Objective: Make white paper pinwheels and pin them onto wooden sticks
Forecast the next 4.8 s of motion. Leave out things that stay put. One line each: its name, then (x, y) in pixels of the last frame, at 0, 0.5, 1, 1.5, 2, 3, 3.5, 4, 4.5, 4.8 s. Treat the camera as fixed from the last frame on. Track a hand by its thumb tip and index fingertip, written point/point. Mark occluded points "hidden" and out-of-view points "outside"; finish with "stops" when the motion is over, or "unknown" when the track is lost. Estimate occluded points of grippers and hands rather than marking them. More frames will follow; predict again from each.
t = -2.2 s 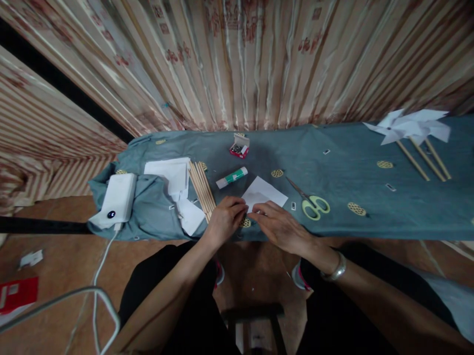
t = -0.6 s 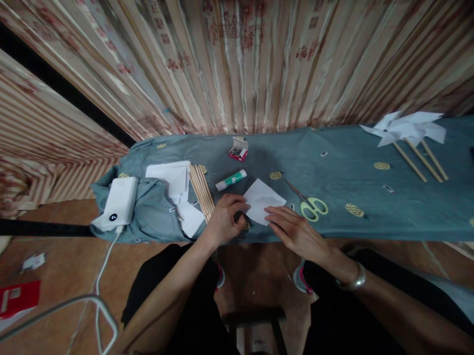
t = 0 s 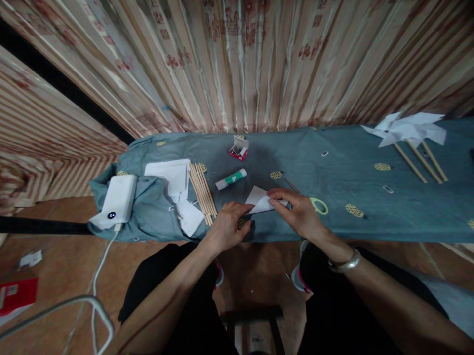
white paper square: (260, 202) (256, 201) (256, 200) (255, 201) (257, 199) (261, 201) (261, 208) (264, 200) (269, 209) (277, 206)
left hand: (249, 222)/(254, 208) (260, 237)/(270, 217) (261, 241)/(267, 216) (261, 241)/(266, 217) (260, 239)/(266, 216) (246, 237)/(251, 222) (244, 221)/(251, 200) (259, 213)/(268, 207) (251, 209)/(260, 213) (267, 215)/(273, 210)
right hand: (271, 201)/(267, 201) (262, 191)/(259, 194) (261, 190)/(260, 193) (263, 190)/(260, 192) (259, 197)/(260, 185) (275, 201)/(273, 194) (271, 208)/(269, 202) (284, 214)/(267, 209) (287, 220)/(273, 210) (293, 215)/(280, 209)

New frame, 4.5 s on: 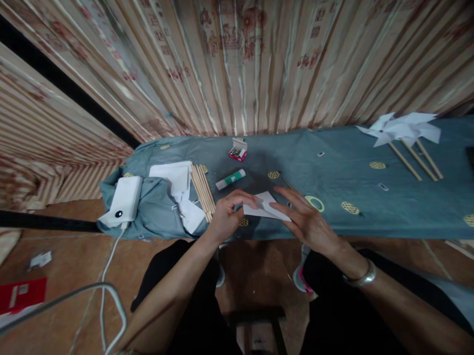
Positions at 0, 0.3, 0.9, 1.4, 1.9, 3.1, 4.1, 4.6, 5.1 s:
white paper square: (265, 206) (273, 203) (260, 206) (260, 203) (258, 204) (260, 204) (259, 205) (266, 189) (260, 201)
left hand: (248, 206)/(257, 209) (263, 212)/(270, 207) (255, 222)/(258, 222) (254, 222)/(262, 208) (261, 235)/(265, 213) (260, 236)/(264, 213) (238, 233)/(242, 221) (236, 223)/(237, 217) (248, 203)/(251, 212)
right hand: (283, 217)/(270, 207) (288, 212)/(277, 207) (274, 216)/(268, 218) (267, 202)/(266, 201) (267, 200)/(266, 200) (266, 209)/(265, 197) (277, 206)/(272, 202) (287, 201)/(284, 202) (284, 206)/(277, 205)

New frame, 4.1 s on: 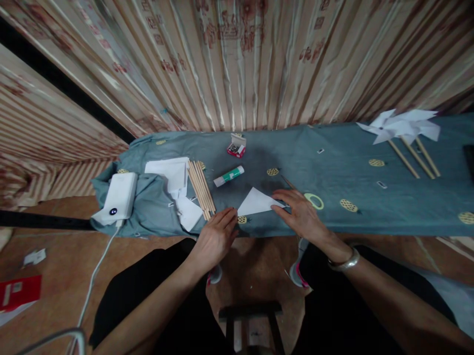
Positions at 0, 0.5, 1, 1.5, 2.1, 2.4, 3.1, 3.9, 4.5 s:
white paper square: (258, 202) (265, 186) (259, 198) (253, 177) (252, 158) (242, 152) (243, 151) (253, 157) (253, 158)
scissors with light green handles: (305, 196) (305, 196) (303, 196) (301, 196) (296, 194) (286, 196) (284, 195) (280, 195) (279, 195)
left hand: (236, 230)/(241, 218) (234, 221)/(235, 214) (247, 201)/(249, 210) (245, 183)/(244, 190) (244, 165)/(244, 169) (236, 160)/(234, 168) (236, 159)/(237, 167) (246, 164)/(246, 172) (246, 164)/(246, 172)
right hand: (275, 203)/(271, 199) (286, 198)/(283, 199) (283, 203)/(276, 202) (306, 193)/(305, 189) (298, 200)/(296, 192) (285, 199)/(281, 195) (284, 198)/(273, 195) (282, 201)/(271, 199) (282, 202)/(271, 199)

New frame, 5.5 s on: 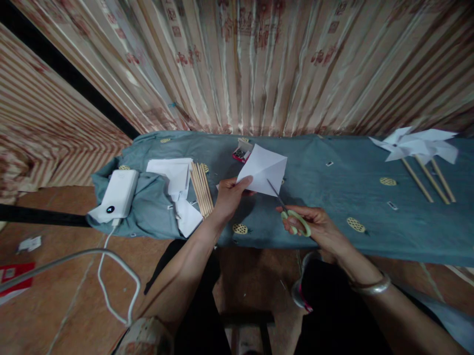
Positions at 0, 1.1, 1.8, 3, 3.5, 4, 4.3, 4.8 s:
white paper square: (263, 171) (267, 175) (266, 175) (276, 201) (270, 184) (261, 178) (247, 166) (255, 169)
scissors with light green handles: (284, 209) (285, 208) (284, 209) (306, 195) (298, 186) (292, 195) (273, 219) (270, 216)
left hand: (255, 177)/(254, 184) (258, 180)/(257, 187) (258, 181)/(258, 187) (266, 193)/(264, 201) (277, 199)/(271, 197) (262, 184)/(255, 186) (251, 173)/(247, 173) (256, 178)/(252, 176)
right hand: (286, 219)/(276, 212) (286, 217)/(277, 211) (285, 217)/(278, 212) (290, 206)/(297, 195) (280, 196)/(289, 188) (277, 206)/(280, 196) (268, 227)/(263, 222) (266, 225)/(259, 221)

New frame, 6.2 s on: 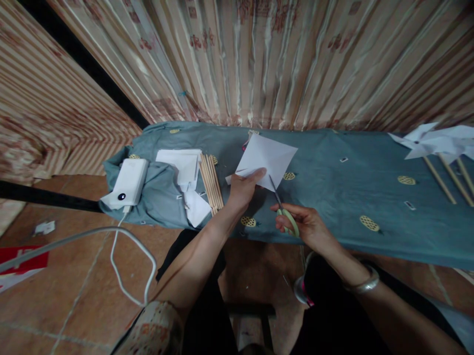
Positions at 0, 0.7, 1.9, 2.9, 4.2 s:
white paper square: (267, 162) (270, 165) (273, 169) (272, 168) (286, 193)
scissors with light green handles: (281, 206) (283, 205) (284, 205) (284, 204) (319, 182)
left hand: (267, 170)/(263, 170) (271, 176)/(265, 176) (275, 180)/(269, 178) (274, 180)/(267, 177) (282, 195)/(278, 194)
right hand: (276, 217)/(270, 212) (278, 215)/(272, 209) (278, 214)/(272, 209) (277, 214)/(273, 211) (302, 194)/(307, 186)

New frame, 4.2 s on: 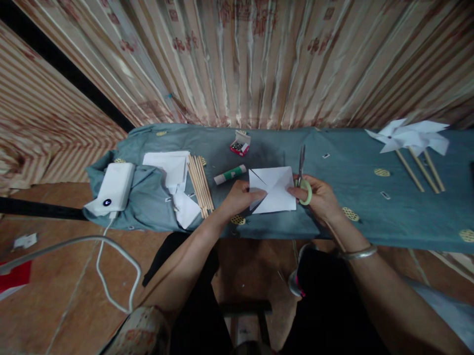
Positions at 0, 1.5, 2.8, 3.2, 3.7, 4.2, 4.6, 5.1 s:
white paper square: (272, 190) (253, 163) (253, 163) (254, 165) stops
scissors with light green handles: (301, 178) (275, 205) (272, 202) stops
left hand: (268, 192)/(265, 192) (244, 164)/(248, 167) (243, 166)/(247, 168) (245, 167)/(249, 168) (247, 168)/(252, 171) stops
right hand: (286, 191)/(291, 183) (268, 211)/(263, 210) stops

